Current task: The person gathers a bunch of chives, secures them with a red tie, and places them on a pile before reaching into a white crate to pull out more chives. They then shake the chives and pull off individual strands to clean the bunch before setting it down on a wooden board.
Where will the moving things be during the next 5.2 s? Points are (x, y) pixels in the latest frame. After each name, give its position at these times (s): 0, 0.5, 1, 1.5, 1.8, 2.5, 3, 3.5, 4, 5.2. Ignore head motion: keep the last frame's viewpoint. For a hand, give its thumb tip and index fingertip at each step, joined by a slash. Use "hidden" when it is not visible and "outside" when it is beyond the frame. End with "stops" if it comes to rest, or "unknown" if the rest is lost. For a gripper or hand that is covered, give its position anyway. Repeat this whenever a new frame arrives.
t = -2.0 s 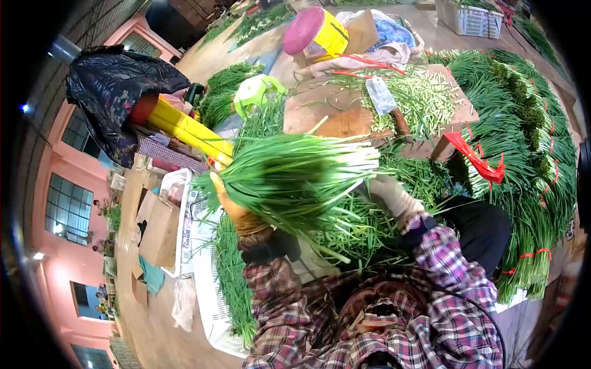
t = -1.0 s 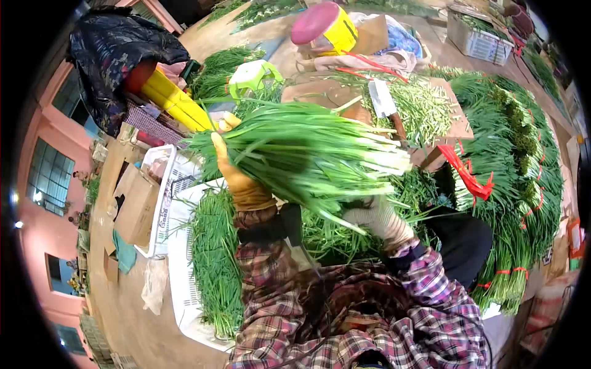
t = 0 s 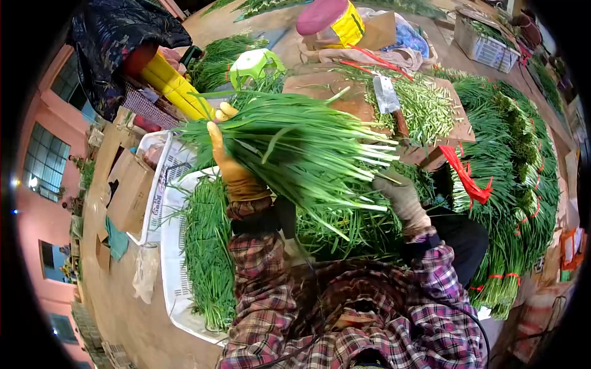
bunch of green chives: (291, 146) (294, 145) (294, 133) (280, 133) (286, 126) (280, 112) (275, 114) (283, 113) (297, 112) (336, 136)
left hand: (209, 123)/(223, 106) (215, 116)/(233, 97) (215, 113)/(217, 99) (198, 114)/(216, 96) (210, 93)/(227, 77) (208, 72)/(230, 58) (202, 84)/(223, 68) (206, 80)/(228, 64) (216, 71)/(241, 58) (259, 81)/(288, 72)
right hand: (376, 182)/(374, 169) (361, 219)/(358, 213) (367, 193)/(365, 178) (391, 190)/(387, 186) (343, 188)/(340, 178) (333, 152)/(327, 148) (358, 198)/(356, 188) (379, 175)/(378, 177) (333, 180)/(320, 177) (372, 238)/(367, 232)

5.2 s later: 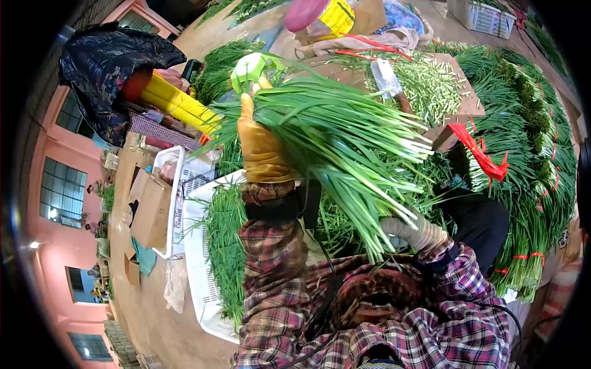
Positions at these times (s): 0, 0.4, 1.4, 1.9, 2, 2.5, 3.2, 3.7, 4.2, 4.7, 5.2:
bunch of green chives: (328, 134) (301, 111) (281, 125) (277, 158) (267, 161) (275, 157) (282, 109) (265, 90) (311, 103) (286, 103) (273, 109)
left hand: (240, 93)/(267, 78) (219, 85)/(239, 65) (190, 101)/(216, 81) (183, 110)/(197, 101) (175, 116)/(188, 108) (177, 109)/(188, 107) (223, 58)/(242, 55) (236, 33)/(254, 37) (321, 35)/(315, 29) (265, 42)/(279, 41) (222, 54)/(227, 51)
right hand: (382, 232)/(378, 226) (360, 178)/(356, 162) (369, 182)/(365, 177) (377, 166)/(363, 152) (381, 178)/(375, 172) (339, 159)/(326, 141) (350, 168)/(337, 138) (404, 158)/(407, 122) (295, 110)/(299, 75) (338, 160)/(327, 123) (399, 200)/(404, 186)

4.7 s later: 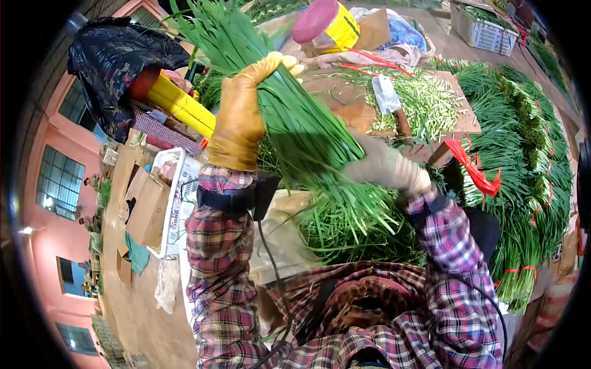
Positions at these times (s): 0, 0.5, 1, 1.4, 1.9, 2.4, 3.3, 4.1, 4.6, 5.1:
bunch of green chives: (291, 115) (278, 120) (273, 135) (279, 158) (279, 189) (283, 203) (291, 217) (280, 218) (272, 217) (281, 220)
left hand: (276, 58)/(289, 57) (233, 64)/(239, 61) (210, 97)/(215, 97) (211, 146)/(221, 140) (214, 197)/(224, 186) (217, 219)/(222, 210) (230, 234)/(235, 223) (231, 235)/(234, 224) (233, 234)/(237, 224) (238, 236)/(241, 225)
right hand: (335, 171)/(328, 137) (392, 212)/(398, 199) (387, 175)/(388, 167) (355, 182)/(361, 168) (392, 167)/(394, 160) (356, 185)/(354, 174) (379, 178)/(375, 178) (341, 174)/(342, 173) (314, 218)/(310, 210) (320, 239)/(325, 219)

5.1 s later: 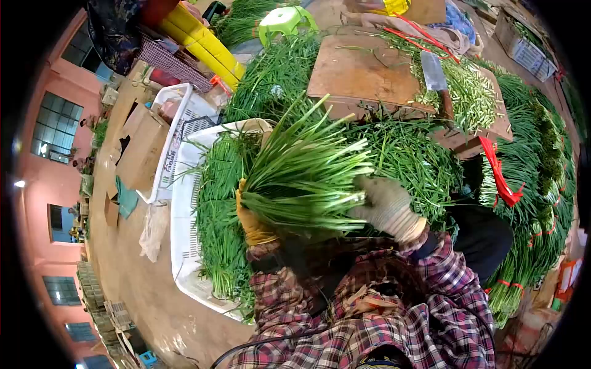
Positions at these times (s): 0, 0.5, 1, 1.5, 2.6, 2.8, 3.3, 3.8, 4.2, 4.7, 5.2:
bunch of green chives: (303, 177) (297, 181) (302, 180) (299, 183) (298, 183) (297, 184) (298, 183) (295, 187) (296, 188) (292, 184) (295, 183)
right hand: (356, 209)/(364, 187) (418, 195)/(419, 186) (364, 205)/(365, 198) (412, 192)/(411, 174) (408, 191)/(407, 190) (406, 199)/(406, 197) (375, 204)/(374, 189) (419, 190)/(422, 179) (340, 201)/(337, 191) (349, 188)/(355, 176) (345, 184)/(343, 182)

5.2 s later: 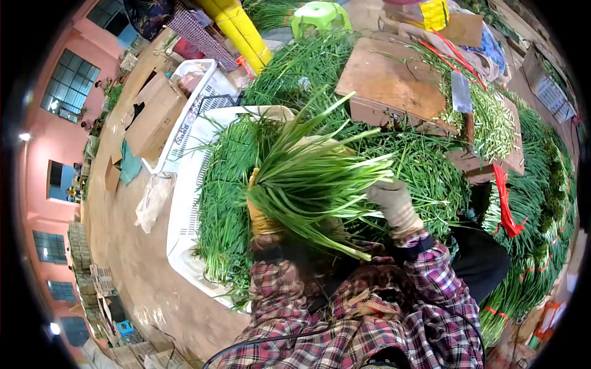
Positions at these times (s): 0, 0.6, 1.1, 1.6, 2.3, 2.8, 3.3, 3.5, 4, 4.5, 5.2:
bunch of green chives: (312, 177) (314, 175) (315, 178) (315, 175) (302, 167) (321, 148) (337, 144) (342, 146) (327, 144) (316, 148) (306, 146)
left hand: (264, 178)/(270, 165) (252, 178)/(263, 163) (256, 176)/(262, 165) (259, 177)/(265, 164) (240, 161)/(246, 148) (248, 126)/(263, 114) (257, 113)/(278, 105) (258, 115)/(278, 103) (253, 116)/(251, 97) (243, 123)/(249, 108) (224, 127)/(234, 109)
right hand: (366, 187)/(364, 185) (375, 187)/(385, 178) (352, 194)/(359, 190) (354, 188)/(368, 185) (418, 222)/(415, 212) (376, 187)/(368, 181) (377, 187)/(370, 179) (361, 208)/(360, 198) (440, 201)/(442, 195) (455, 189)/(452, 186) (418, 224)/(419, 206)

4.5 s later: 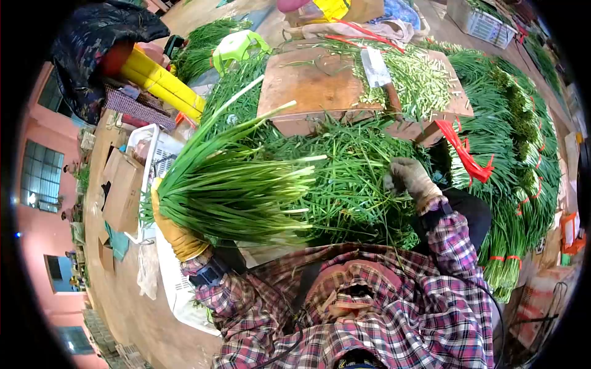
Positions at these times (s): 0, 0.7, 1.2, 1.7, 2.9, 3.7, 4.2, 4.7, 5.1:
bunch of green chives: (229, 184) (221, 185) (222, 185) (224, 182) (249, 134) (255, 136) (270, 143) (268, 136) (271, 139)
left hand: (165, 187)/(167, 173) (154, 195)/(158, 178) (156, 187)/(167, 174) (170, 184)/(175, 173) (241, 101)/(246, 91) (181, 101)/(187, 99) (213, 121)/(219, 111) (217, 110)/(225, 104) (225, 112)/(231, 106)
right hand: (390, 164)/(388, 163) (363, 213)/(360, 195) (327, 255)/(327, 251) (347, 205)/(349, 200) (298, 179)/(278, 159) (385, 214)/(381, 208) (383, 43)/(396, 50) (385, 38)/(386, 42) (395, 60)/(405, 61)

